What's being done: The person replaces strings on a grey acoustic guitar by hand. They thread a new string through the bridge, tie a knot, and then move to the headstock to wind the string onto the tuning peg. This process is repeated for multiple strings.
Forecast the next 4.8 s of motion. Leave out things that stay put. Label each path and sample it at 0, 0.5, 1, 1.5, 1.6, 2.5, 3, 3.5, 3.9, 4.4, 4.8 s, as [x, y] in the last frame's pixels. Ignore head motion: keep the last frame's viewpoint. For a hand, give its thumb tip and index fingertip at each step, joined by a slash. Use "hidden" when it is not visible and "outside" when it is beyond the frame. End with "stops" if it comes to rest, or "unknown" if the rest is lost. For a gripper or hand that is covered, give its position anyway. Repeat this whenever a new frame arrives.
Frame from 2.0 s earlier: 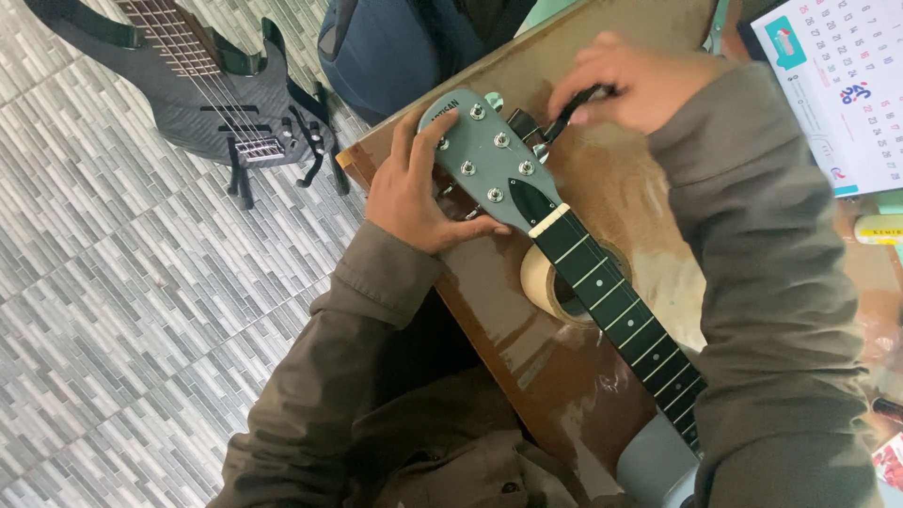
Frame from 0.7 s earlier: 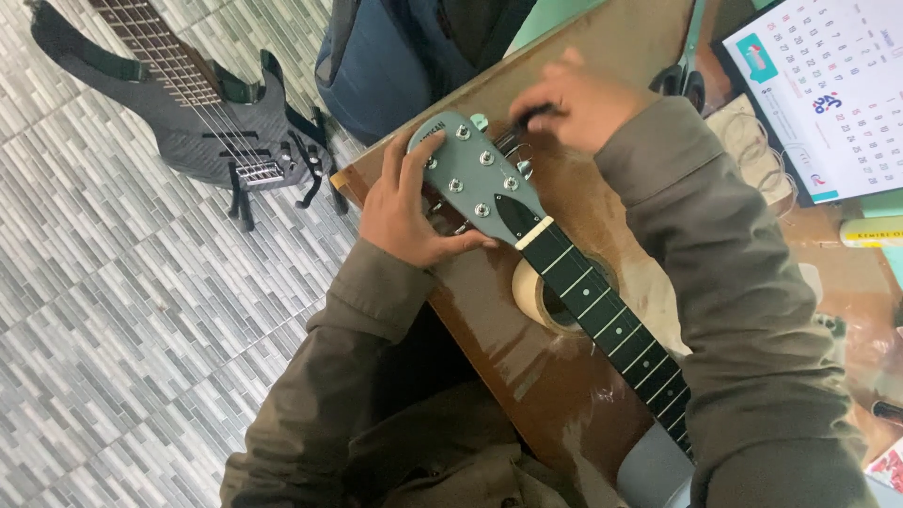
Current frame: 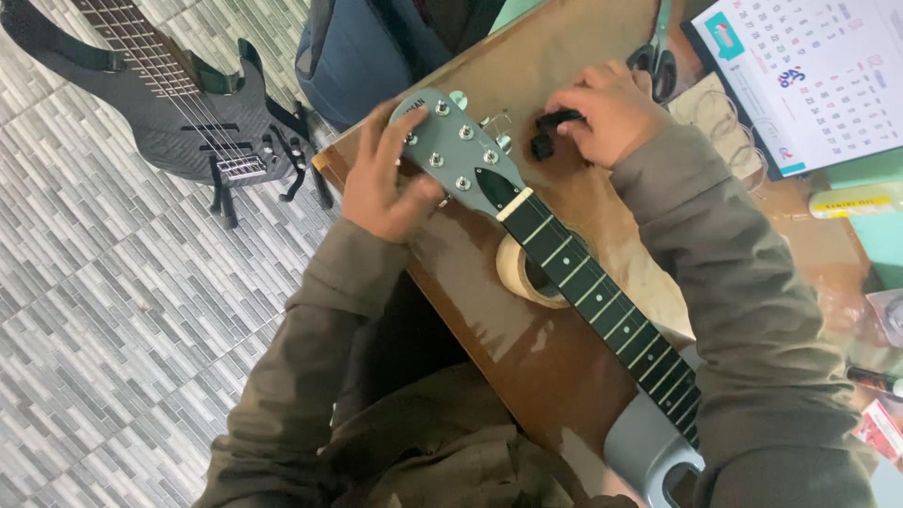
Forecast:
black string winder: [555, 123] [591, 118] stops
grey acoustic guitar: [646, 358] [643, 373] [625, 360] [614, 352] [611, 349] [613, 344] [618, 342] stops
thin metal guitar string: [494, 121] [481, 132] [469, 127] [472, 134] [470, 132] [471, 128] [477, 136] [480, 135] [477, 133] [474, 121] [474, 122]
left hand: [433, 186]/[425, 111] [467, 115]/[460, 118] [450, 98]/[452, 102] [463, 125]/[474, 120] [472, 123]/[479, 119] [466, 119]/[483, 111] [467, 124]/[468, 136] [455, 116]/[470, 133] [454, 129]/[472, 128] [473, 122]/[441, 121] [438, 107]/[439, 99]
right hand: [564, 123]/[550, 114] [486, 167]/[486, 148] [486, 149]/[482, 145] [484, 148]/[477, 148] [482, 147]/[478, 147] [482, 123]/[474, 127] [491, 145]/[484, 153] [496, 141]/[488, 146] [492, 141]/[482, 146] [475, 125]/[499, 142] [491, 123]/[508, 134]

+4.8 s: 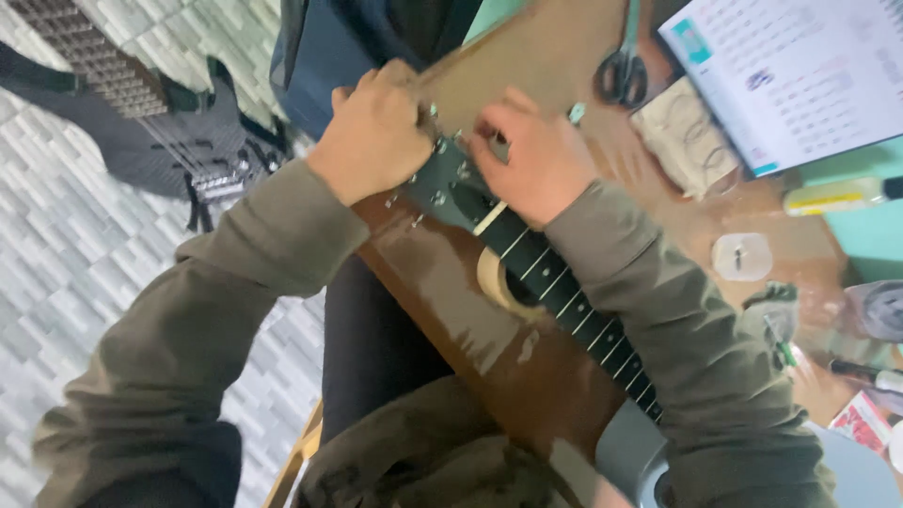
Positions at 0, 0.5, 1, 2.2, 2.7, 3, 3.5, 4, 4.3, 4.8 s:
left hand: [416, 120]/[417, 111] [423, 119]/[424, 129] [418, 121]/[429, 130] [440, 119]/[435, 123] [447, 132]/[448, 122] [454, 124]/[466, 107] [432, 122]/[449, 133] [431, 125]/[444, 136] [418, 118]/[411, 142] [421, 126]/[429, 144]
right hand: [471, 134]/[488, 145] [465, 162]/[473, 160] [471, 161]/[468, 164] [474, 157]/[463, 158] [471, 159]/[467, 160] stops

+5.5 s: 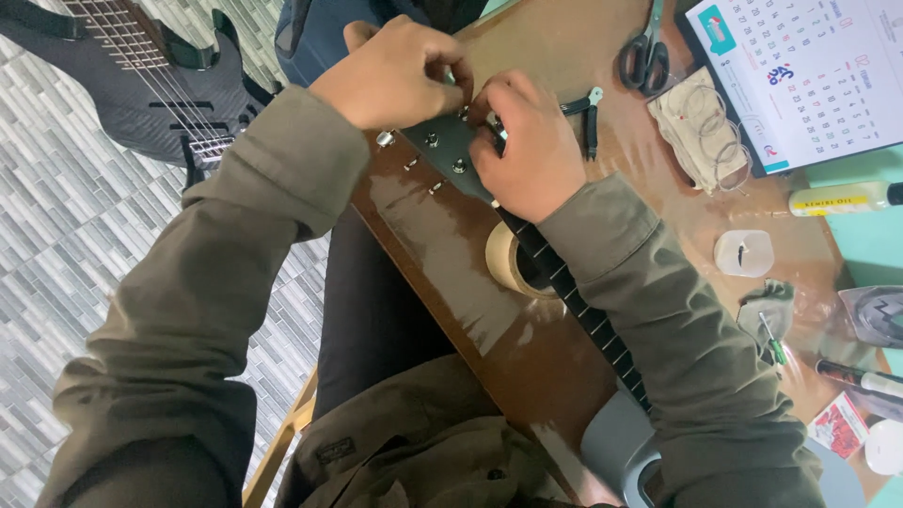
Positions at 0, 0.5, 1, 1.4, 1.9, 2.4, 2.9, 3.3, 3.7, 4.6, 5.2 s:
grey acoustic guitar: [604, 336] [604, 336] [608, 339] [609, 340] [605, 342] [609, 357] [607, 366] [608, 350] [610, 342] [756, 452] [756, 452]
thin metal guitar string: [467, 109] [466, 104] [472, 99] [476, 93] [477, 94] [470, 110] [469, 107] [478, 106] [477, 103] [665, 247] outside
left hand: [447, 91]/[459, 108] [423, 88]/[449, 94] [407, 95]/[449, 92] [465, 72]/[447, 97] [421, 100]/[442, 111] [455, 93]/[453, 107] [459, 103]/[451, 117] [449, 72]/[454, 109] [468, 79]/[464, 106] [651, 231]/[647, 224] outside
right hand: [487, 136]/[485, 126] [484, 131]/[485, 128] [483, 126]/[491, 128] [482, 137]/[484, 130] [500, 118]/[499, 138] [504, 139]/[493, 153] [509, 158]/[488, 161] [517, 164]/[486, 147] [519, 168]/[478, 132] [691, 257]/[689, 239] outside

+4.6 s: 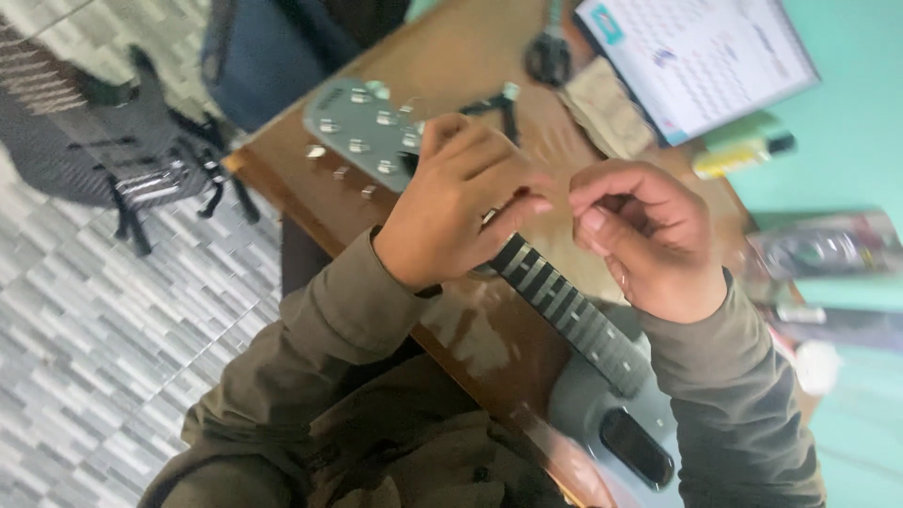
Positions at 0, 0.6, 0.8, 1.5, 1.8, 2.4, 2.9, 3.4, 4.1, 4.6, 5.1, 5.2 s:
thin metal guitar string: [562, 209] [795, 433] [834, 482] [849, 482] [834, 491] [814, 477] [820, 461] [703, 458] [793, 480] [794, 485] [819, 507] outside
small green screwdriver: [703, 296] [703, 296] [703, 296] [703, 296] [703, 296] [703, 296] [703, 296] [703, 296] [703, 296] [693, 278] [818, 339] [856, 358]
left hand: [547, 196]/[543, 191] [806, 428]/[793, 425] [842, 490]/[839, 487] [844, 487]/outside [856, 497]/[862, 505] [830, 481]/[832, 486] [763, 447]/[773, 451] [701, 182]/[722, 187] [725, 377]/[710, 379] [710, 411]/[698, 418] [792, 463]/[776, 471] [818, 488]/[800, 491]
right hand: [585, 215]/[579, 199] [792, 467]/[774, 457] [811, 478]/[809, 460] [807, 488]/[798, 477] [814, 484]/[804, 479] [799, 477]/[786, 467] [770, 468]/[762, 452] outside outside [700, 288]/[703, 279] [776, 307]/[776, 306] [834, 351]/[839, 322]

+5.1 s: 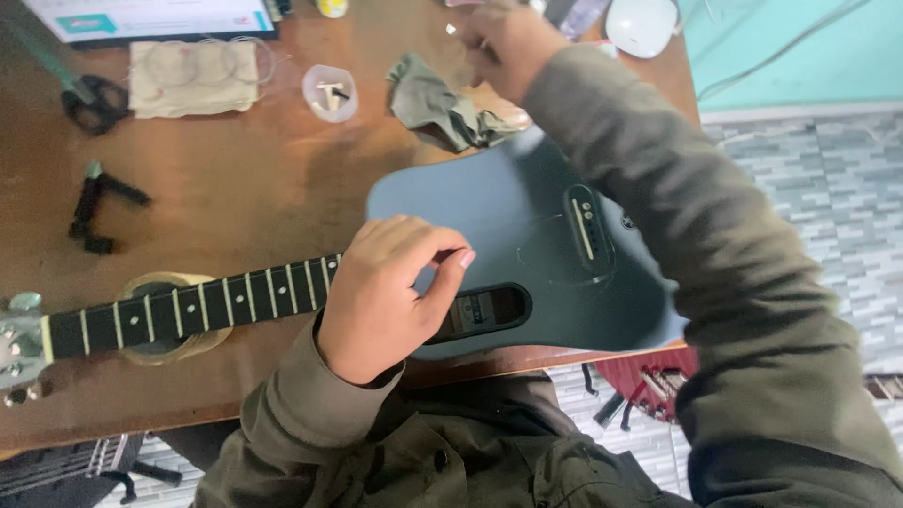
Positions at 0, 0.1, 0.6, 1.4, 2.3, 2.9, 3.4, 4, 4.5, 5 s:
thin metal guitar string: [522, 254] [537, 238] [593, 287] [583, 294] [595, 289] [595, 280] [601, 247] [513, 213] [272, 207] [202, 185]
small green screwdriver: [500, 55] [520, 42] [626, 228] [615, 237] [627, 227] [641, 217] [641, 215] [644, 209] [355, 74] [373, 83]
white bridge pin: [588, 216] [588, 216] hidden hidden [613, 207] [629, 196] [633, 196] [629, 193] [333, 76] hidden
left hand: [458, 248]/[462, 264] [499, 243]/[496, 258] [576, 210]/[577, 212] [577, 199]/[578, 228] [593, 197]/[588, 204] [568, 193]/[574, 205] [571, 194]/[581, 207] [475, 144]/[469, 146] [158, 111]/[165, 111] [175, 126]/[184, 124]
right hand: [479, 55]/[476, 55] [517, 51]/[483, 27] [611, 222]/[599, 213] [608, 226]/[610, 233] [603, 218]/[602, 206] [616, 201]/[622, 202] [619, 202]/[625, 203] [622, 202]/[626, 199] [345, 81]/[349, 75] [398, 72]/[405, 56]

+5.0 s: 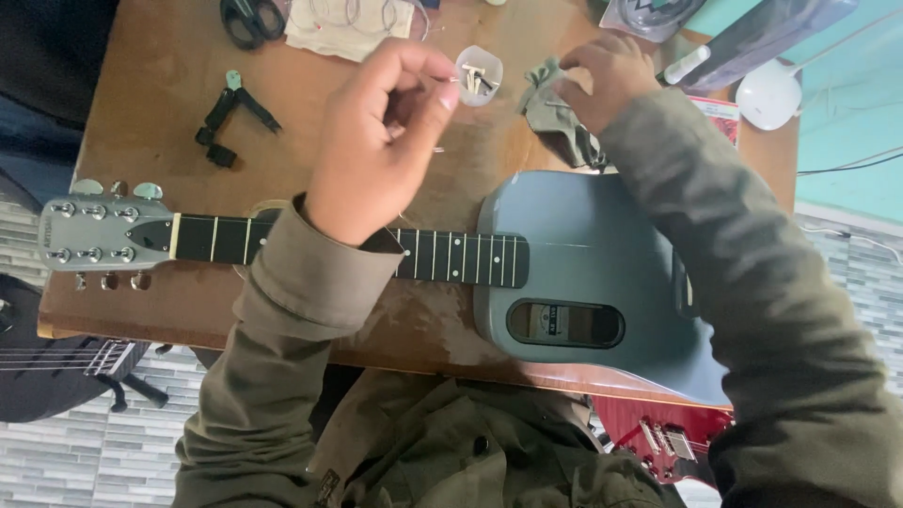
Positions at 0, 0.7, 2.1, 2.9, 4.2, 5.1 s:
thin metal guitar string: [444, 145] [561, 103] [549, 161] [561, 153] [607, 257] [578, 243]
small green screwdriver: [534, 85] [606, 121] stops
left hand: [455, 85]/[453, 84] [478, 93]/[502, 97] [479, 161]/[509, 175] [457, 168]/[496, 240] [543, 267]/[538, 295] [552, 254]/[548, 292]
right hand: [556, 81]/[564, 67] [672, 88]/[651, 119] [583, 193]/[567, 176] [587, 185]/[582, 171] [664, 227]/[657, 227] [600, 249]/[586, 225]

